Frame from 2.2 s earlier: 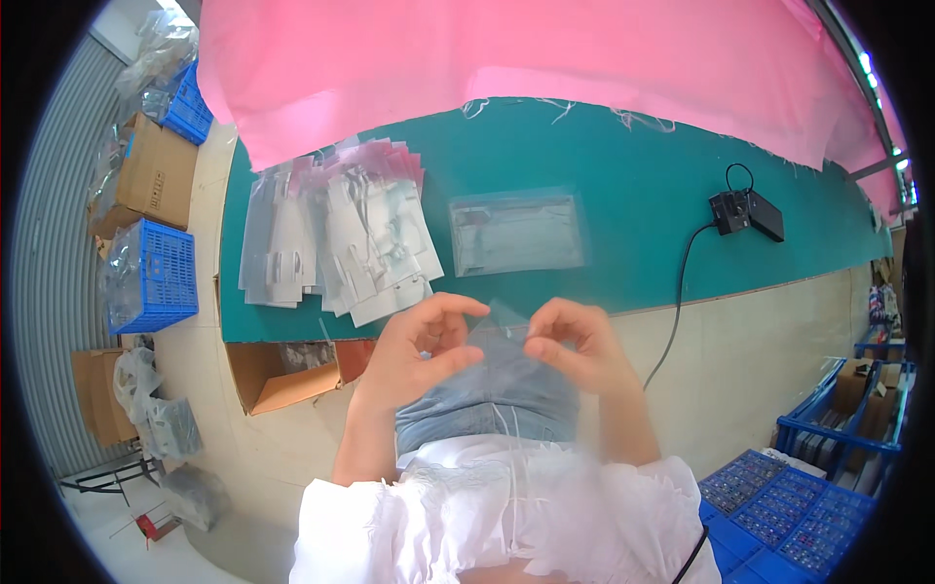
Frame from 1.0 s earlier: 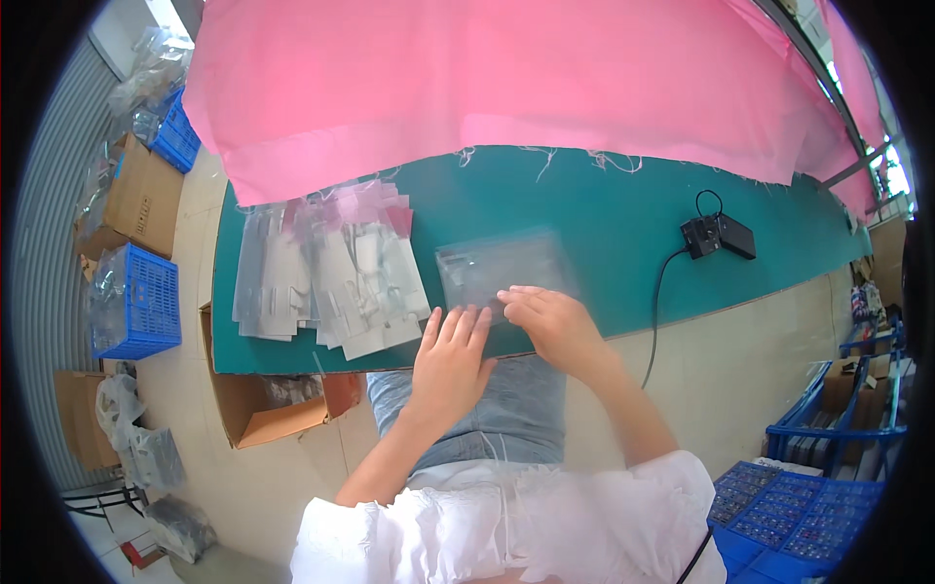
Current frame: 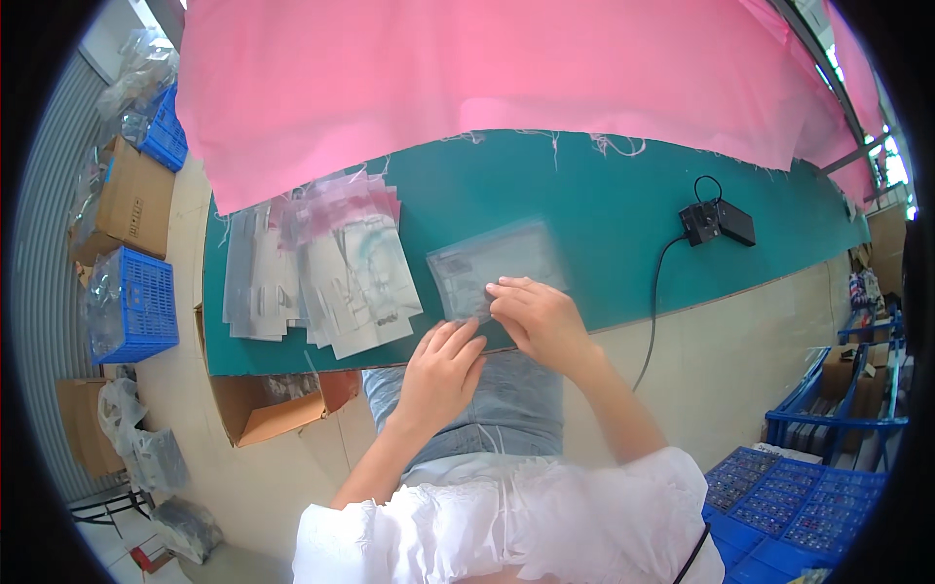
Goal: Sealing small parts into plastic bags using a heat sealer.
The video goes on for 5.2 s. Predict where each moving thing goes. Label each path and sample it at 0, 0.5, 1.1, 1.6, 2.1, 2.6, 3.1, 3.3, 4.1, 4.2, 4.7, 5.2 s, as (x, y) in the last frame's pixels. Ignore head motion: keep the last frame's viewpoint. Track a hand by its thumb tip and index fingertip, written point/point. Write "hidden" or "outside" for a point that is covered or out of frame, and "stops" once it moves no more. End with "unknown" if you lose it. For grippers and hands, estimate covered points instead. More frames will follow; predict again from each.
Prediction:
clear folded plastic box blank: (497, 273) (495, 274) (512, 303) (509, 307) (513, 296) (521, 298) stops
clear folded plastic box blank: hidden hidden hidden hidden hidden (360, 262) (360, 262) (359, 268) (264, 289) (288, 411) (501, 353) (508, 364)
stack of clear folded plastic blanks: (497, 273) (495, 275) (512, 305) (509, 308) (513, 298) (521, 300) stops
left hand: (480, 362)/(482, 342) (470, 352)/(475, 331) (463, 333)/(460, 301) (480, 340)/(475, 297) (492, 342)/(481, 271) (373, 351)/(358, 283) (354, 365)/(354, 325) (342, 367)/(344, 323) (228, 356)/(226, 346) (213, 425)/(212, 424) (460, 356)/(475, 324) (505, 379)/(511, 324)
right hand: (503, 315)/(502, 310) (503, 322)/(501, 313) (564, 277)/(560, 259) (539, 284)/(539, 262) (521, 325)/(528, 263) (602, 304)/(601, 293) (578, 332)/(575, 320) (566, 339)/(562, 328) (558, 351)/(553, 337) (564, 358)/(561, 340) (514, 362)/(517, 317) (529, 372)/(525, 346)

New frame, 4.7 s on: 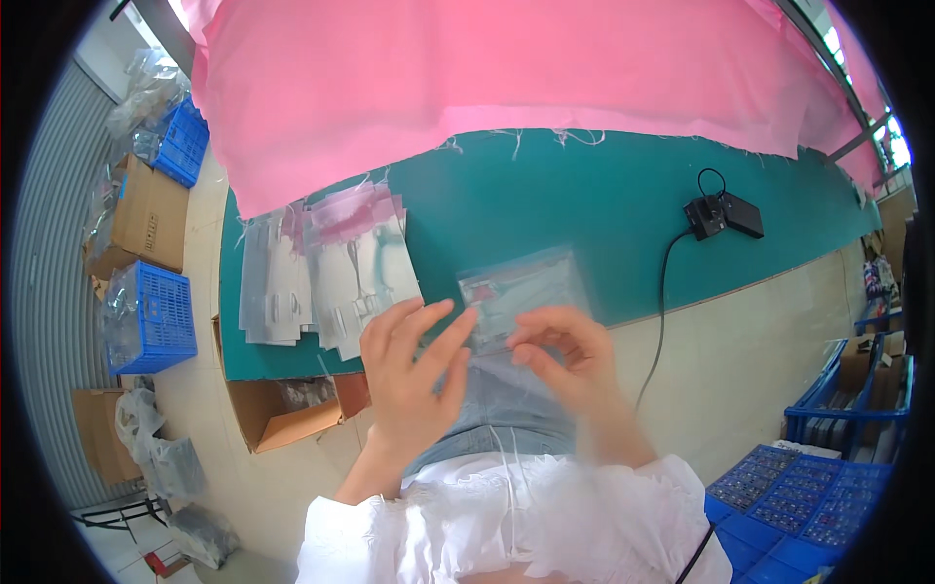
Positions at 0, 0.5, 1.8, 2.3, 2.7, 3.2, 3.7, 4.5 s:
clear folded plastic box blank: (500, 350) (506, 361) (515, 383) (516, 383) (510, 386) (493, 378) (501, 388) (504, 380)
left hand: (460, 355)/(472, 322) (505, 376)/(508, 322) (503, 399)/(500, 381) (491, 400)/(487, 389) (479, 401)/(478, 391) (469, 374)/(473, 327) (500, 383)/(502, 335) (505, 387)/(502, 353)
right hand: (514, 359)/(513, 316) (529, 370)/(522, 343) (537, 383)/(535, 374) (542, 375)/(541, 368) (548, 371)/(547, 365) (522, 375)/(515, 360) (519, 379)/(526, 352) (516, 384)/(515, 364)

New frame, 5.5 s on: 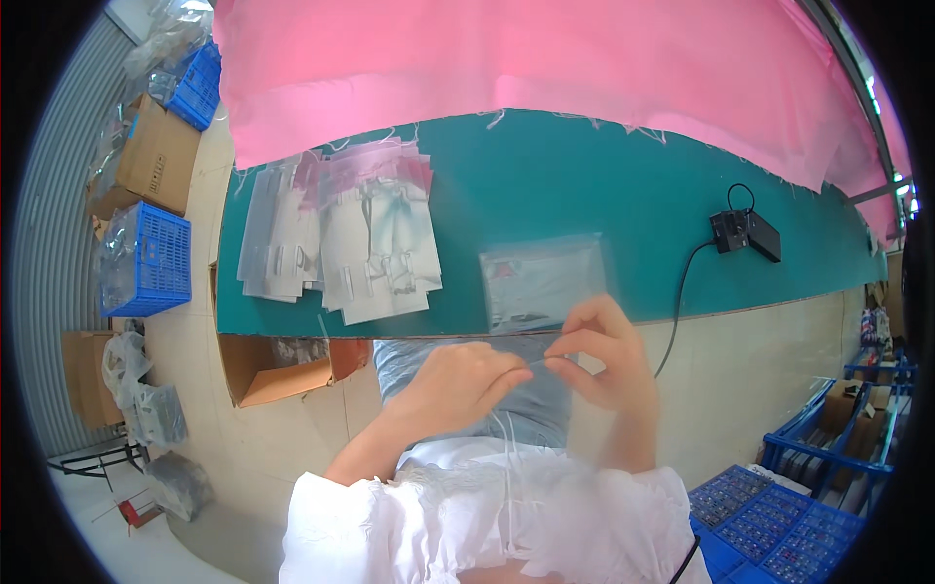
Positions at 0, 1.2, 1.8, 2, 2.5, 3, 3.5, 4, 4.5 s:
clear folded plastic box blank: (519, 368) (532, 364) (539, 363) (544, 366) (542, 364) (544, 367) (543, 367) (518, 366) (511, 384)
left hand: (525, 381)/(522, 362) (515, 387)/(515, 371) (519, 387)/(520, 375) (521, 396)/(522, 376) (506, 389)/(508, 368) (500, 387)/(503, 374) (496, 389)/(496, 379) (480, 366)/(490, 318) (495, 384)/(535, 331)
right hand: (551, 367)/(555, 355) (576, 357)/(580, 348) (599, 356)/(606, 345) (605, 356)/(611, 346) (613, 353)/(620, 345) (617, 350)/(623, 342) (622, 348)/(627, 342) (577, 382)/(569, 362) (512, 366)/(491, 343)

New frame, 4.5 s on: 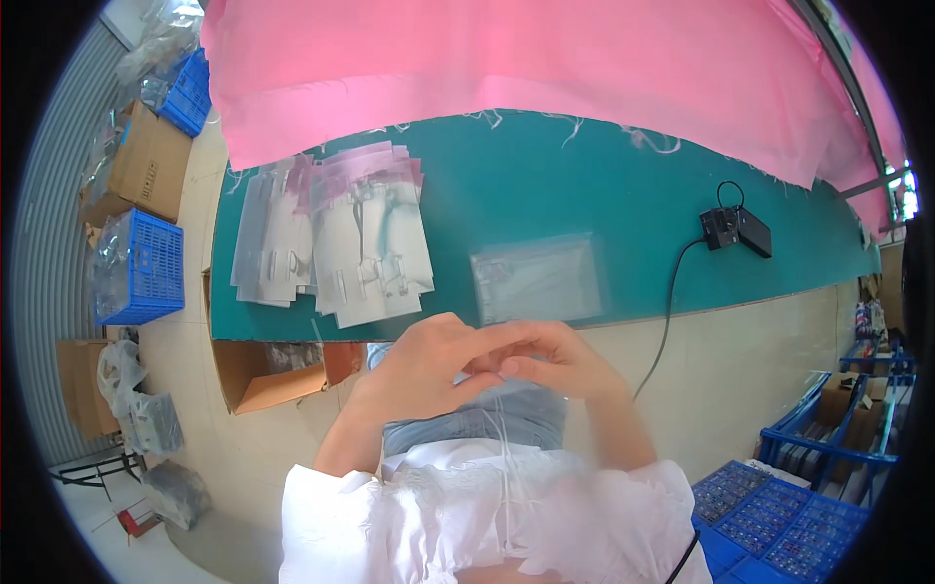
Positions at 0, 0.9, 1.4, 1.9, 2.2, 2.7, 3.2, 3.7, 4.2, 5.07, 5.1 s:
clear folded plastic box blank: (505, 384) (517, 379) (517, 378) (521, 374) (520, 375) (516, 372) (498, 383) (511, 378) (516, 383) (530, 367) (530, 366)
left hand: (489, 384)/(528, 330) (515, 368)/(524, 318) (505, 365)/(513, 343) (499, 368)/(503, 350) (490, 371)/(496, 355) (475, 362)/(481, 343) (489, 371)/(502, 317) (513, 365)/(518, 310) (516, 390)/(518, 352) (517, 396)/(522, 327) (518, 394)/(522, 326)
right hand: (506, 366)/(484, 343) (530, 358)/(524, 341) (528, 355)/(527, 343) (541, 345)/(542, 335) (549, 344)/(551, 333) (563, 340)/(561, 329) (507, 372)/(509, 351) (520, 358)/(550, 339) (528, 386)/(530, 365) (551, 383)/(550, 350) (550, 382)/(549, 349)

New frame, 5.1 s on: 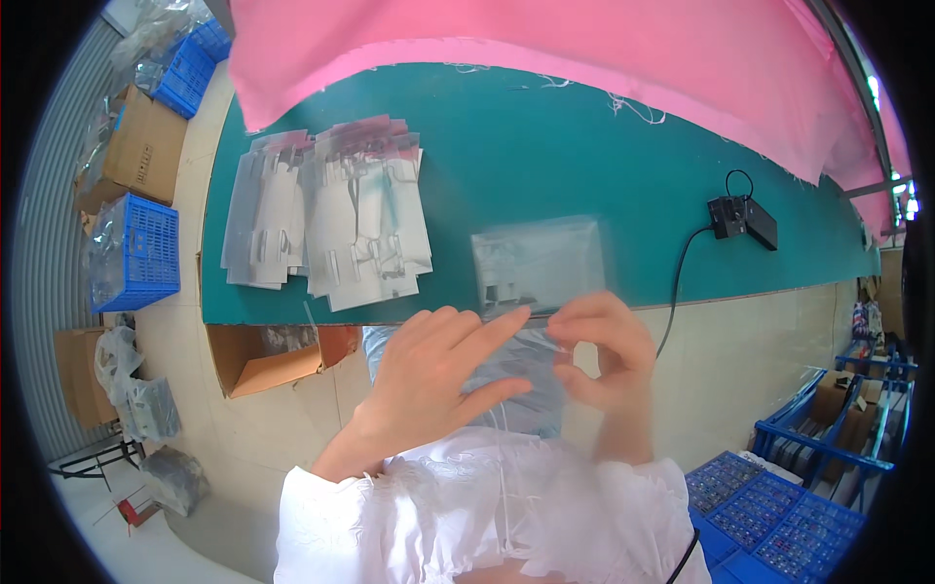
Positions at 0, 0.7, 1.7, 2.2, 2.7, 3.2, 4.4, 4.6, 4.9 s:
left hand: (519, 384)/(526, 312) (521, 360)/(537, 323) (524, 369)/(531, 339) (527, 371)/(516, 364) (528, 385)/(522, 369) (519, 382)/(519, 369) (503, 400)/(504, 386) (500, 393)/(500, 378) (501, 393)/(498, 373)
right hand: (554, 372)/(553, 337) (546, 359)/(551, 334) (558, 355)/(559, 337) (567, 351)/(570, 335) (578, 348)/(582, 334) (586, 349)/(593, 337) (603, 349)/(606, 333) (612, 345)/(615, 331) (619, 343)/(623, 328)

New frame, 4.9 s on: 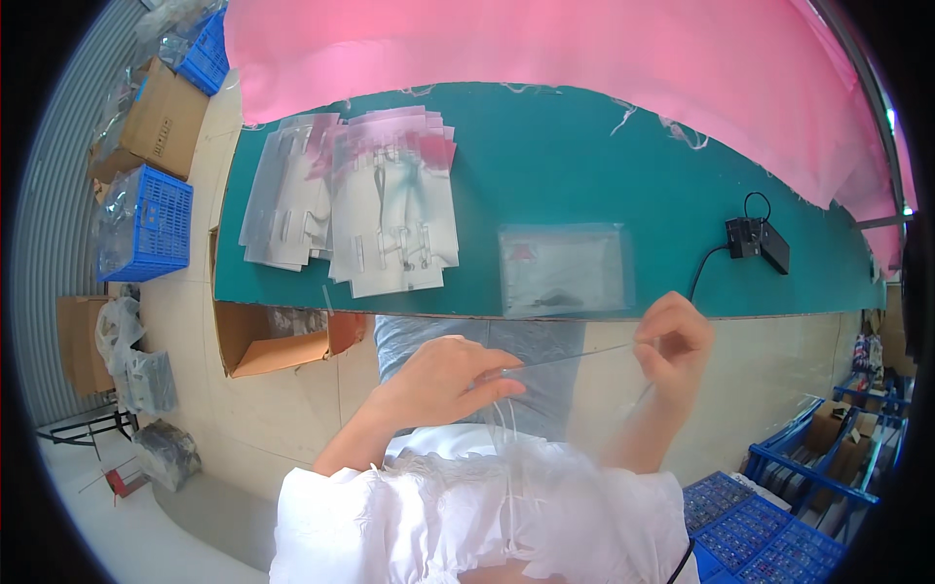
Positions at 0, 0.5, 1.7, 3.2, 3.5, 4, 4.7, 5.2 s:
clear folded plastic box blank: (558, 361) (560, 365) (549, 345) (563, 270) stops
left hand: (516, 392)/(513, 372) (514, 391)/(521, 379) (491, 371)/(500, 352) (510, 322)/(535, 306) (513, 311)/(528, 273) (493, 302)/(510, 255) (500, 301)/(524, 252) (509, 297)/(514, 274)
right hand: (635, 351)/(640, 337) (635, 354)/(641, 340) (625, 341)/(633, 328) (600, 326)/(619, 320) (601, 324)/(612, 314) (604, 320)/(602, 305) (605, 311)/(611, 314) (598, 322)/(609, 321)

